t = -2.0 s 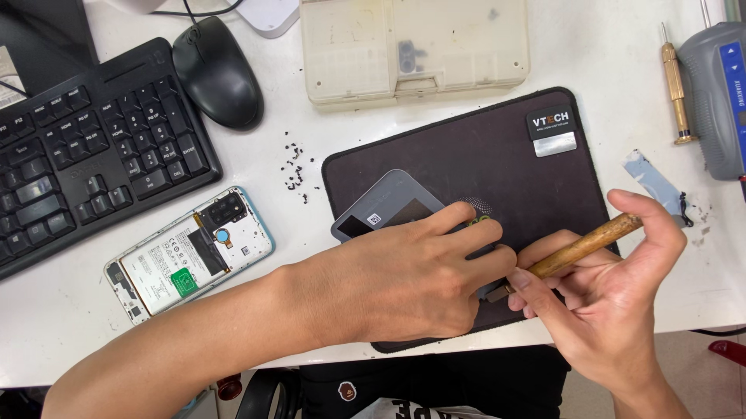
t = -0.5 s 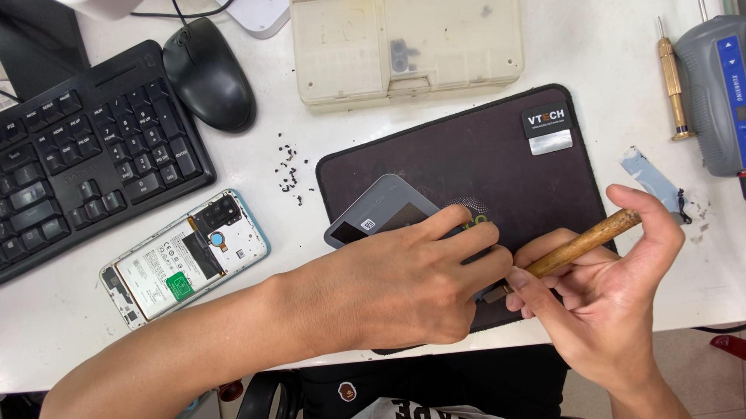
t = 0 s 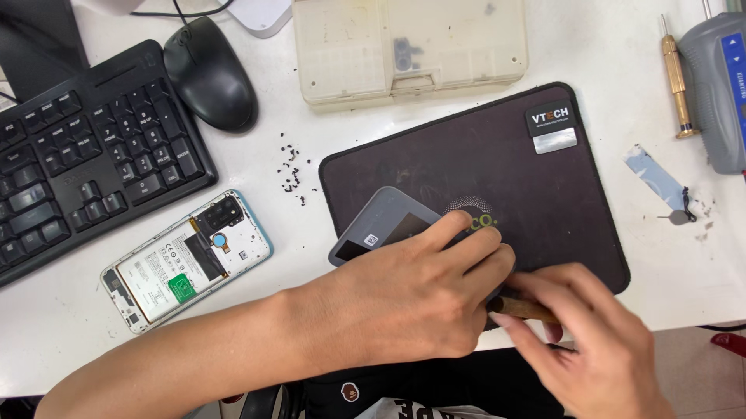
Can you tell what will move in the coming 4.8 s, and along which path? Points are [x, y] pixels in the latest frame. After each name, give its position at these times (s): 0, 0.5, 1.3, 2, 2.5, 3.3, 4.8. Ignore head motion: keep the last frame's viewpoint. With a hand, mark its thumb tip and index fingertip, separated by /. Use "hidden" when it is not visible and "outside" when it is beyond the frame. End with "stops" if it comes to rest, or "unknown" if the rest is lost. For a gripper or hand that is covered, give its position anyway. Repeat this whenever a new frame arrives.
wooden-handled scraper knife: [530, 311] [516, 333] [513, 325] [560, 221] [313, 159] [651, 262] [621, 264]
gray-blue phone back cover: [416, 249] [418, 252] [417, 254] [436, 253] [439, 264] [430, 253] [440, 257]
left hand: [454, 318]/[432, 304] [473, 319]/[444, 296] [469, 314]/[445, 303] [472, 323]/[492, 292] [476, 326]/[496, 290] [422, 329]/[490, 245] [472, 324]/[474, 275]
right hand: [514, 311]/[525, 277] [509, 301]/[512, 293] [491, 308]/[516, 299] [505, 230]/[512, 219] [303, 173]/[287, 164] [662, 250]/[603, 246] [560, 268]/[683, 209]

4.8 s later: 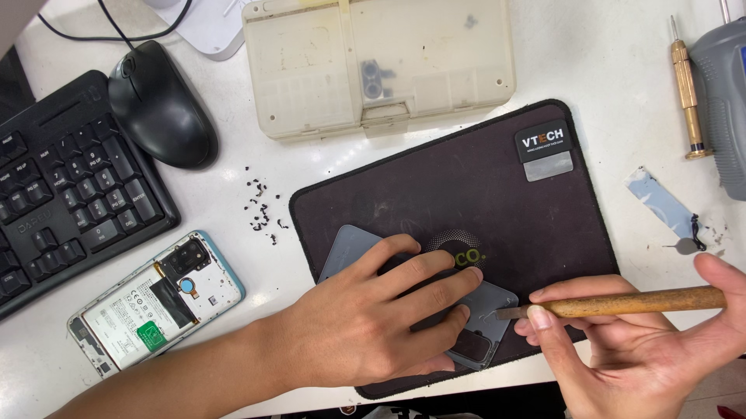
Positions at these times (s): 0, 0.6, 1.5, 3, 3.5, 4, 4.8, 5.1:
wooden-handled scraper knife: [615, 304] [612, 305] [608, 302] [585, 317] [581, 306] [572, 310] stops
left hand: [451, 374]/[453, 319] [449, 372]/[451, 318] [449, 386]/[448, 332] [437, 399]/[470, 368] [445, 387]/[474, 358] stops
right hand: [550, 302]/[687, 248] [547, 300]/[676, 245] [549, 304]/[671, 245] [536, 335]/[653, 245] [532, 333]/[628, 239] [525, 331]/[600, 251] [521, 332]/[608, 249] [521, 330]/[602, 252]

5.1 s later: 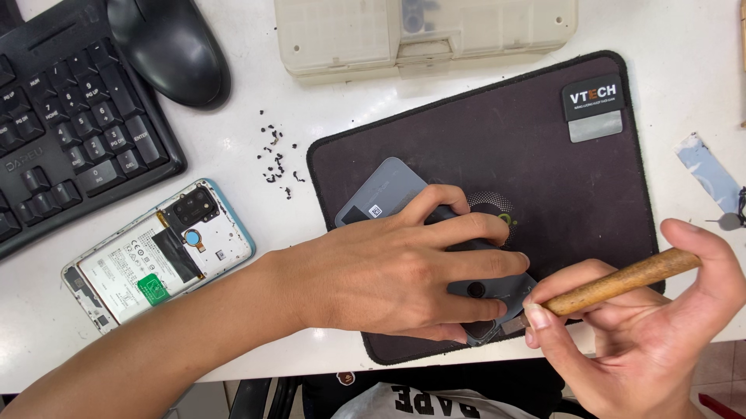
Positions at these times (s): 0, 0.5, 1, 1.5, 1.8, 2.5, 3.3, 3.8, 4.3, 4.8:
wooden-handled scraper knife: [606, 287] [599, 285] [602, 284] [605, 283] [597, 284] [595, 285] [607, 287] [604, 285] [597, 289] [589, 287]
right hand: [542, 302]/[647, 222] [544, 304]/[641, 225] [547, 302]/[644, 222] [546, 307]/[642, 231] [544, 304]/[631, 226] [540, 304]/[632, 227] [545, 305]/[647, 227] [546, 305]/[644, 228] [540, 308]/[637, 234] [535, 309]/[625, 234]

